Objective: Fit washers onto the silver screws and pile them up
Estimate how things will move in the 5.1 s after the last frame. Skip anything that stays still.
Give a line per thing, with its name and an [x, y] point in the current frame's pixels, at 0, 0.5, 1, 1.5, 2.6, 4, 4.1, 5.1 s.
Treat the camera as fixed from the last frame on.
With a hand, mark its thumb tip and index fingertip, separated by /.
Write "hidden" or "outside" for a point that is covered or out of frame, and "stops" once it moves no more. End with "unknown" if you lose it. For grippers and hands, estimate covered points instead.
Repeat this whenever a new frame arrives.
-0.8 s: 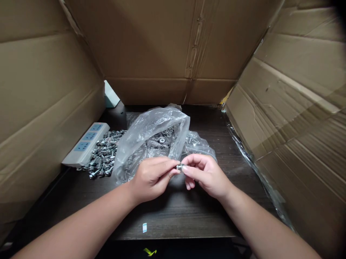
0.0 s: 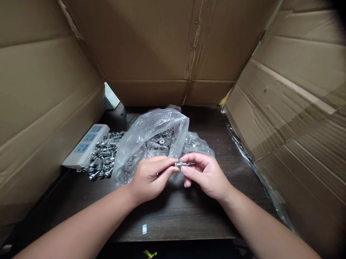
right hand: [182, 169]/[181, 164] [182, 160]/[183, 177] [180, 171]/[179, 164] [182, 160]/[182, 177] [184, 159]/[179, 165] [181, 170]/[179, 166] stops

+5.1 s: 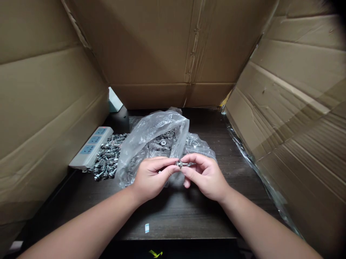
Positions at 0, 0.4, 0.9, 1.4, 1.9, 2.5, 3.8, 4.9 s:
left hand: [180, 167]/[182, 163] [180, 173]/[187, 166] [179, 167]/[183, 163] [179, 171]/[186, 164] [178, 167]/[183, 162] [180, 173]/[188, 164] [179, 175]/[189, 167] [179, 174]/[189, 167]
right hand: [181, 169]/[181, 165] [183, 164]/[184, 177] [181, 168]/[181, 165] [184, 163]/[184, 175] [182, 169]/[182, 163] [183, 167]/[184, 173] [185, 165]/[185, 177] [183, 172]/[183, 170]

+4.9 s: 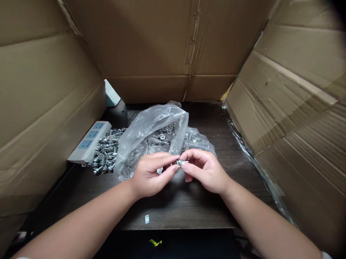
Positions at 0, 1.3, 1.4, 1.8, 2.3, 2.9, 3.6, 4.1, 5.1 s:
silver screw with washers: [180, 163] [183, 166] [183, 164] [181, 164] [184, 167] [184, 166] [184, 168] [177, 170] [94, 146]
left hand: [177, 168]/[187, 160] [178, 170]/[187, 165] [178, 169]/[186, 164] [177, 169]/[186, 164] [178, 172]/[186, 167] [176, 171]/[186, 165] [176, 172]/[186, 166] [181, 178]/[183, 161] [102, 146]/[99, 143]
right hand: [181, 166]/[181, 164] [181, 160]/[184, 173] [181, 158]/[183, 172] [182, 162]/[183, 172] [184, 165]/[187, 173] [183, 163]/[186, 174] [182, 161]/[184, 175] [178, 163]/[180, 176] [195, 158]/[192, 163]

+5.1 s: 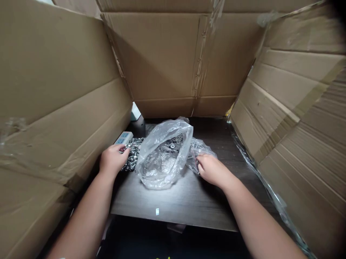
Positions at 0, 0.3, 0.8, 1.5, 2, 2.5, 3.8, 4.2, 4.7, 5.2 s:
handful of bare silver screws: hidden hidden hidden hidden hidden hidden [224, 183] [201, 188] [180, 193] [177, 194]
left hand: [129, 150]/[126, 147] [131, 150]/[127, 146] [129, 149]/[127, 147] [130, 149]/[127, 148] [130, 149]/[128, 148] [131, 148]/[129, 148] [146, 166]/[156, 170] [182, 179]/[193, 184] [188, 183]/[189, 182] [185, 184]/[188, 183]
right hand: [200, 163]/[197, 168] [193, 161]/[189, 156] [180, 157]/[180, 148] [189, 173]/[187, 168] [191, 172]/[195, 178] [196, 166]/[198, 173] [212, 173]/[209, 184] [169, 198]/[176, 205] [211, 180]/[218, 183] [213, 174]/[209, 172]

